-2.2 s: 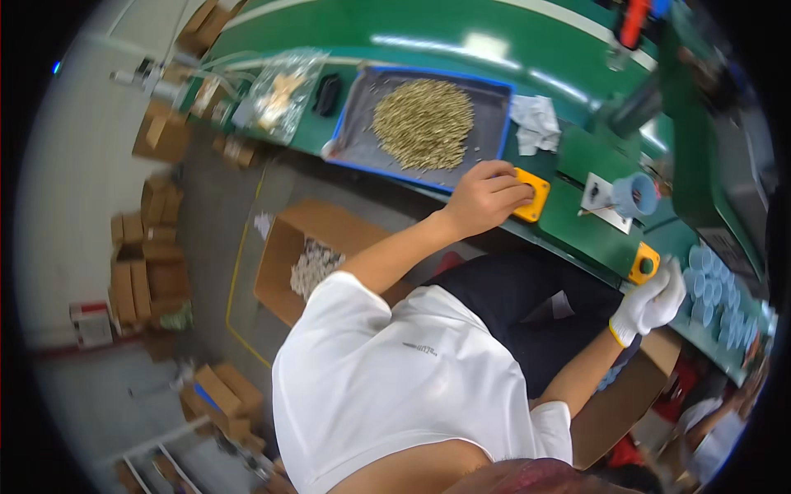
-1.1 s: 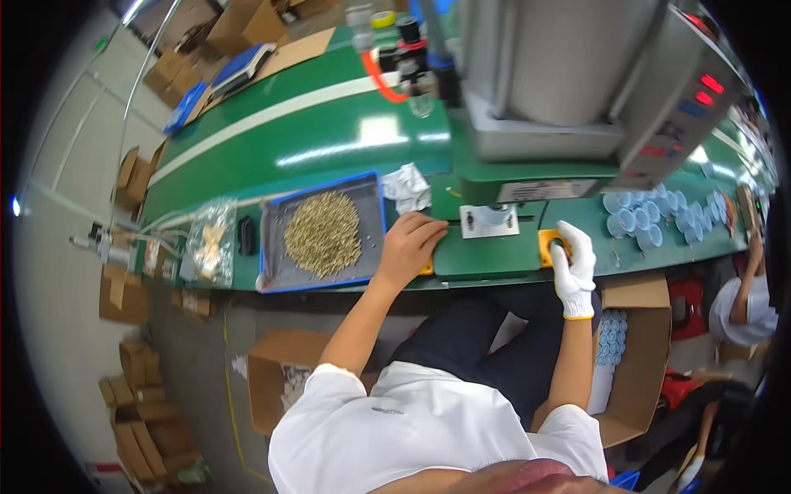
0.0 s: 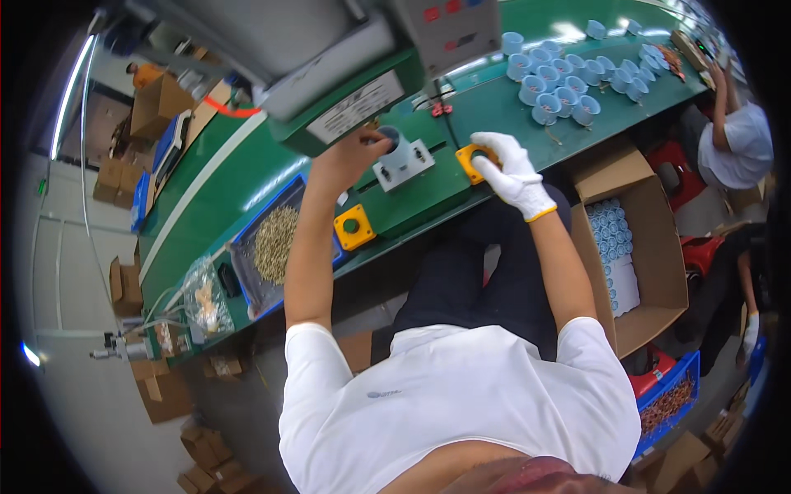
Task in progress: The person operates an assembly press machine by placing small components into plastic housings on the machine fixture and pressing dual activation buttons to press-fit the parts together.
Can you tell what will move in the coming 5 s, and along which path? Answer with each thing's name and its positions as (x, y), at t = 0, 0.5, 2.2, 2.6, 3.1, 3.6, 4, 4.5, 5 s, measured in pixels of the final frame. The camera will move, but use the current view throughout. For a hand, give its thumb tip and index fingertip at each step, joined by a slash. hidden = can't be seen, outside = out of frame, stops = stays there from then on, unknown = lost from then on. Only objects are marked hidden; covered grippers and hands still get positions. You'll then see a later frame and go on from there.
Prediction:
light blue plastic housing: (392, 147) (392, 147) (392, 147) (423, 122) hidden hidden hidden hidden hidden
light blue plastic housing: (586, 110) (586, 110) (586, 110) (586, 110) (586, 110) (586, 110) (598, 112) (392, 149) (387, 150)
left hand: (390, 143)/(380, 140) (359, 213)/(352, 208) (361, 210)/(356, 206) (356, 206)/(353, 202) (359, 206)/(354, 204) (354, 214)/(351, 211) (354, 207)/(350, 205) (364, 200)/(359, 198) (356, 221)/(352, 218)
right hand: (480, 161)/(479, 139) (474, 166)/(470, 156) (410, 166)/(417, 119) (410, 119)/(423, 90) (460, 55)/(467, 51) (577, 50)/(586, 54) (592, 119)/(599, 115) (389, 170)/(398, 126) (447, 158)/(454, 133)

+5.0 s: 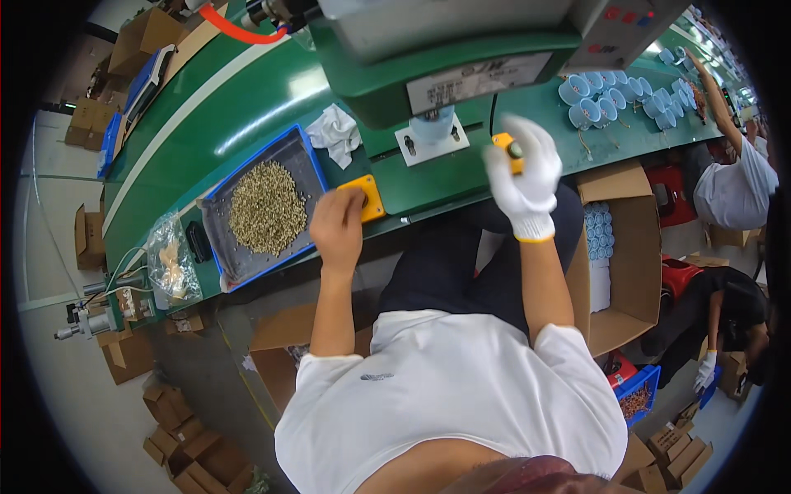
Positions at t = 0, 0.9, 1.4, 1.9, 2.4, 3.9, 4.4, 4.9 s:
left hand: (360, 194)/(356, 190) (354, 204)/(352, 201) (382, 178)/(379, 172) (378, 171)/(374, 165) (421, 113)/(406, 105) (291, 220)/(285, 211) (303, 210)/(295, 204) (287, 220)/(283, 215)
right hand: (488, 146)/(503, 121) (506, 161)/(510, 152) (514, 163)/(522, 146) (513, 162)/(519, 144) (517, 160)/(522, 142) (507, 161)/(508, 149) (512, 159)/(517, 147) (489, 163)/(504, 136)

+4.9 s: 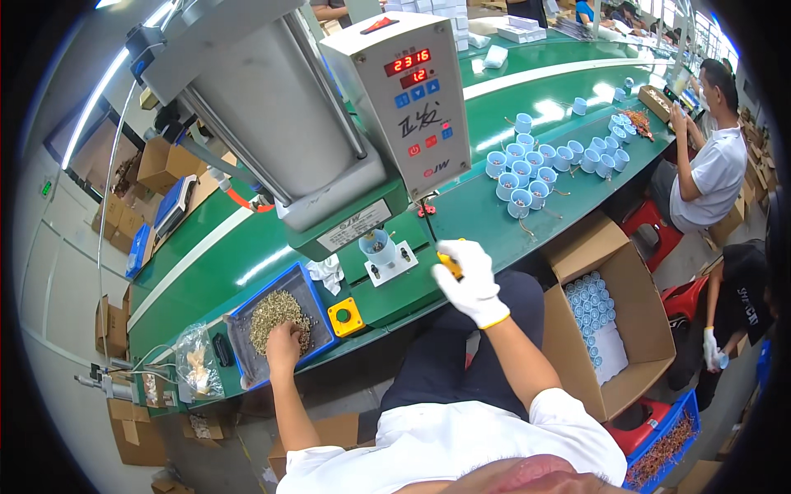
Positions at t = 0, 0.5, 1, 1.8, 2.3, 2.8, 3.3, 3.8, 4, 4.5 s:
light blue plastic housing: (378, 248) (453, 206) hidden hidden hidden hidden (464, 138) (464, 138) hidden hidden
light blue plastic housing: (520, 203) (520, 203) (520, 203) (381, 247) stops
left hand: (298, 334)/(295, 329) (335, 288)/(331, 283) (356, 287)/(352, 281) (328, 313)/(327, 316) (347, 318)/(342, 318) (344, 317)/(341, 314) (351, 283)/(348, 279) (344, 291)/(342, 286) (353, 265)/(349, 259) (379, 243)/(371, 237)
right hand: (435, 268)/(442, 244) (438, 205)/(452, 187) (433, 162)/(440, 154) (375, 262)/(384, 227) (377, 259)/(384, 227) (467, 246)/(468, 238) (458, 257)/(461, 241) (456, 257)/(458, 242) (466, 251)/(468, 235) (463, 254)/(465, 237)

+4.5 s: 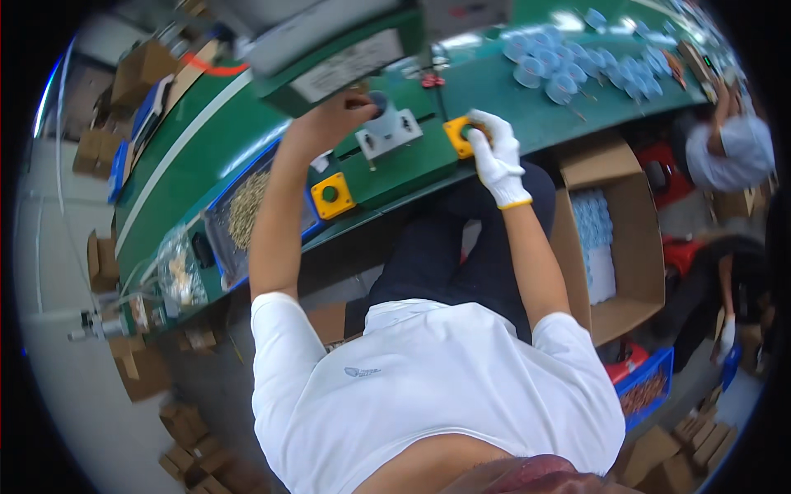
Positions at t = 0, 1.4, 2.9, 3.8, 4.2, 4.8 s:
light blue plastic housing: (381, 115) (381, 115) (385, 96) hidden hidden hidden
light blue plastic housing: (561, 88) (561, 88) (561, 88) (559, 87) (385, 107) (375, 112)
left hand: (372, 111)/(362, 106) (289, 200)/(278, 189) (283, 208)/(285, 204) (281, 218)/(277, 213) (281, 224)/(279, 223) (275, 220)/(271, 217)
right hand: (470, 133)/(473, 115) (476, 132)/(474, 117) (368, 107)/(384, 77) (549, 94)/(559, 87) (379, 131)/(396, 81) (369, 129)/(373, 91)

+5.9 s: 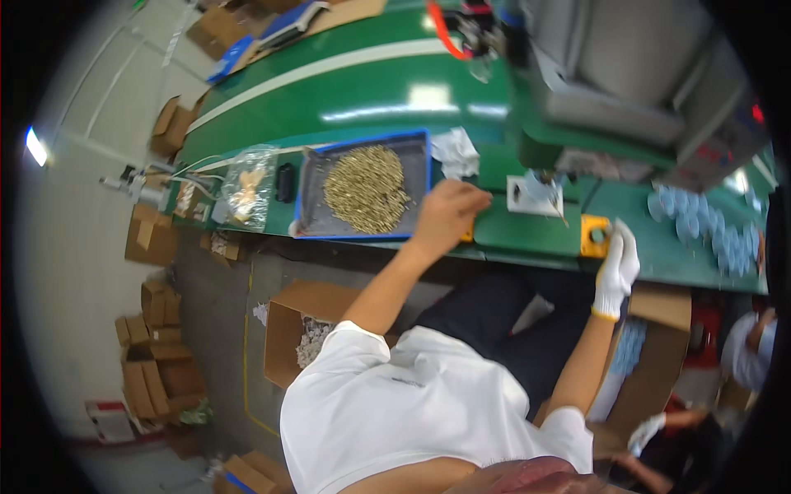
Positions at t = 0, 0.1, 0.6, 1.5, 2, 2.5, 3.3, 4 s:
light blue plastic housing: (536, 189) (536, 189) (536, 189) (536, 189) (536, 189) (536, 189) (536, 189) (596, 178)
left hand: (483, 204)/(485, 196) (489, 206)/(489, 197) (487, 189)/(486, 183) (529, 169)/(522, 156) (451, 216)/(446, 207) (439, 213)/(441, 204) (370, 187)/(369, 181) (470, 198)/(471, 191)
right hand: (620, 235)/(617, 222) (621, 239)/(619, 225) (600, 235)/(609, 219) (593, 238)/(602, 221) (590, 241)/(597, 230) (595, 237)/(600, 233) (568, 220)/(601, 200) (582, 174)/(604, 154)

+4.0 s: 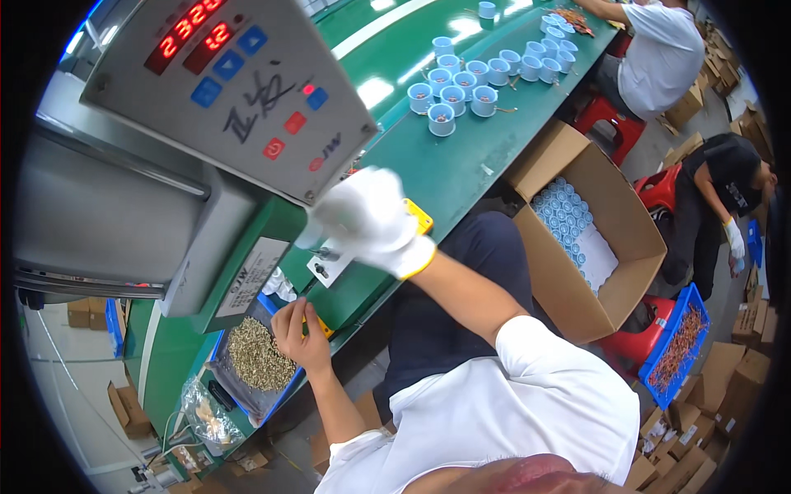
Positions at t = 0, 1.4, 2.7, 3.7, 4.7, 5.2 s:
light blue plastic housing: (324, 222) hidden (391, 71) (391, 71) hidden hidden
light blue plastic housing: hidden hidden (475, 78) (481, 90) (429, 145) (429, 145)
light blue plastic housing: hidden hidden (529, 72) (504, 91) (426, 96) (426, 96)
right hand: (323, 222)/(316, 192) (345, 106)/(345, 89) (537, 44)/(541, 45) (477, 68)/(486, 65) (403, 102)/(421, 75) (410, 72)/(424, 64)

